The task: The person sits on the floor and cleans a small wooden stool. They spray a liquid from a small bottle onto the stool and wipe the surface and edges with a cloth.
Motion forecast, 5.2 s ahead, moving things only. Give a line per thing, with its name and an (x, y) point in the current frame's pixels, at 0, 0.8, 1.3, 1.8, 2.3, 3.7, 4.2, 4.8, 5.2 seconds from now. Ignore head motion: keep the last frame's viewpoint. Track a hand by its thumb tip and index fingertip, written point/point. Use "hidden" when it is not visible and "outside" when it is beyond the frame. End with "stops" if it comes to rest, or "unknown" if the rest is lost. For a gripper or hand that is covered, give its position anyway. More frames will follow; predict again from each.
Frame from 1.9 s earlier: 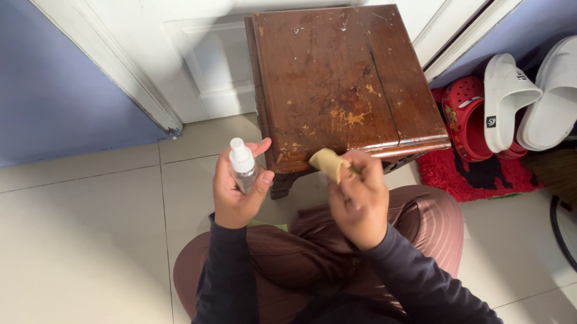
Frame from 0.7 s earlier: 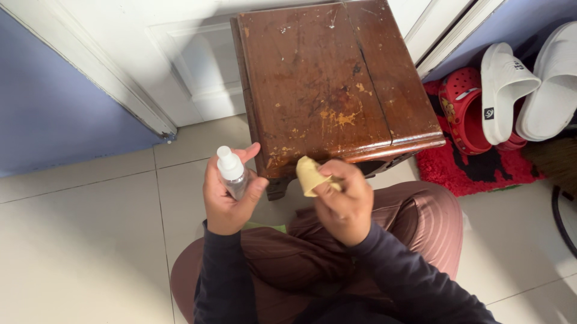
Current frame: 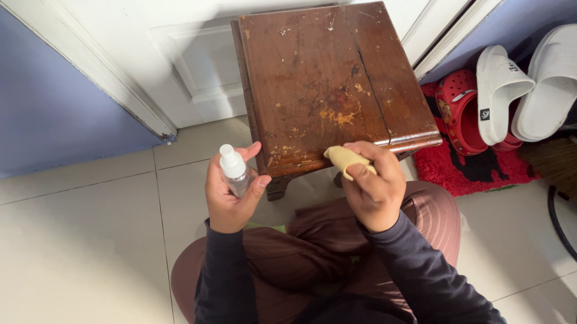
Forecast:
yellow cloth: (347, 161) (309, 185) (344, 160) (308, 169) (346, 155) (353, 165) (347, 178) (346, 158) (350, 173)
right hand: (344, 167)/(347, 166) (313, 193)/(314, 193) (343, 168)/(347, 159) (312, 179)/(308, 168) (346, 164)/(352, 148) (348, 173)/(357, 165) (340, 183)/(347, 180) (346, 168)/(351, 157) (347, 180)/(354, 171)

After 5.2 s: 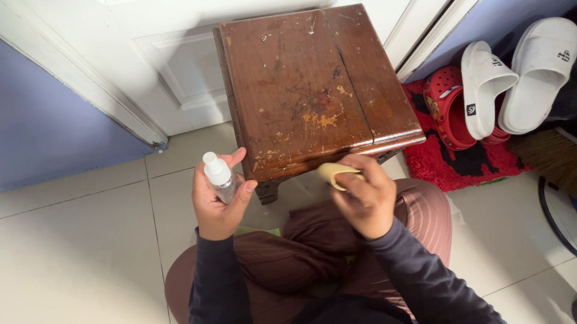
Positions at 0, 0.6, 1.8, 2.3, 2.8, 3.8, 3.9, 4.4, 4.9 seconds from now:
yellow cloth: (336, 175) (348, 149) (341, 144) (313, 150) (326, 162) (329, 153) (334, 152) (328, 169) (343, 178)
right hand: (334, 182)/(339, 173) (347, 158)/(349, 141) (332, 155)/(341, 141) (309, 161)/(315, 144) (323, 173)/(326, 155) (323, 164)/(329, 147) (327, 161)/(334, 146) (323, 177)/(331, 166) (335, 185)/(343, 178)

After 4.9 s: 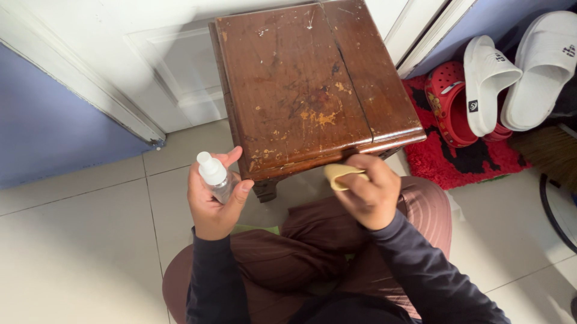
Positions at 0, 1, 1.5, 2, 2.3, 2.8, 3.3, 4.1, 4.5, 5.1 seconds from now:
yellow cloth: (341, 176) (345, 165) (350, 139) (359, 157) (360, 142) (362, 151) (335, 164) (334, 166) (359, 162) (357, 157)
right hand: (333, 183)/(341, 175) (338, 174)/(343, 161) (341, 150)/(349, 131) (351, 165)/(360, 148) (350, 151)/(360, 134) (352, 161)/(362, 144) (329, 174)/(335, 158) (330, 177)/(335, 164) (353, 170)/(362, 159) (350, 167)/(359, 152)

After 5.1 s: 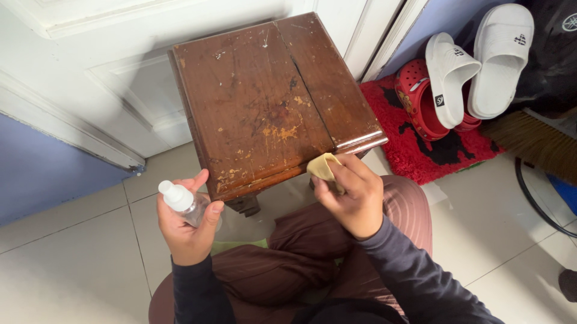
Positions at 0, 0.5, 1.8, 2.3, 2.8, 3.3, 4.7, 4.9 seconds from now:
yellow cloth: (323, 167) (300, 172) (349, 154) (308, 171) (351, 152) (313, 163) (317, 180) (337, 172)
right hand: (318, 178)/(324, 162) (299, 184)/(305, 170) (339, 160)/(350, 147) (307, 180)/(313, 165) (344, 159)/(352, 145) (307, 171)/(315, 157) (313, 185)/(319, 179) (332, 178)/(339, 171)

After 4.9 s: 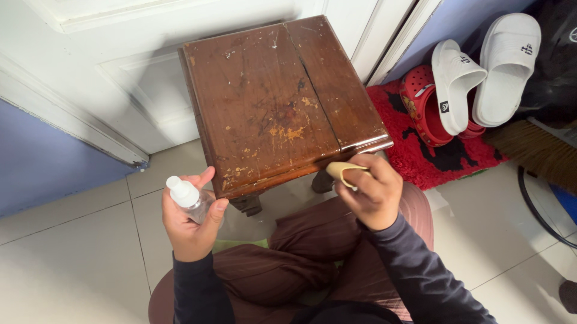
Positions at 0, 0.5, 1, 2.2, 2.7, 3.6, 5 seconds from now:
small clear spray bottle with white nozzle: (188, 198) (188, 200) (196, 209) (256, 200) stops
yellow cloth: (343, 172) (326, 179) (369, 160) (352, 148) (325, 167) (346, 151) (311, 173)
left hand: (223, 200)/(194, 183) (223, 200)/(194, 183) (225, 200)/(195, 190) (269, 193)/(252, 179) stops
right hand: (338, 178)/(346, 171) (323, 187)/(330, 179) (361, 167)/(368, 153) (342, 157)/(353, 150) (315, 174)/(324, 159) (337, 162)/(344, 151) (310, 183)/(315, 169)

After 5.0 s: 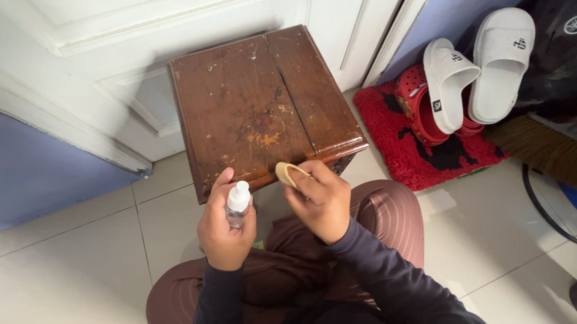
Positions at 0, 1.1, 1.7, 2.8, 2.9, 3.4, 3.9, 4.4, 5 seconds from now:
small clear spray bottle with white nozzle: (237, 205) (236, 204) (236, 205) (233, 206) (234, 206) (204, 231) (226, 241) (229, 246) (230, 255)
yellow cloth: (289, 175) (340, 166) (333, 162) (338, 147) (323, 162) (307, 188) (309, 190) (315, 194) (317, 195)
left hand: (249, 197)/(232, 184) (249, 196)/(233, 184) (251, 196)/(231, 184) (248, 198)/(229, 186) (248, 199)/(229, 186) (227, 217)/(196, 210) (244, 241)/(217, 220) (242, 240)/(223, 232) (239, 242)/(229, 238)
right hand: (289, 185)/(292, 171) (334, 173)/(343, 165) (325, 172)/(332, 157) (333, 158)/(338, 145) (319, 173)/(323, 158) (300, 190)/(300, 183) (302, 192)/(300, 185) (309, 194)/(308, 186) (310, 195)/(311, 186)

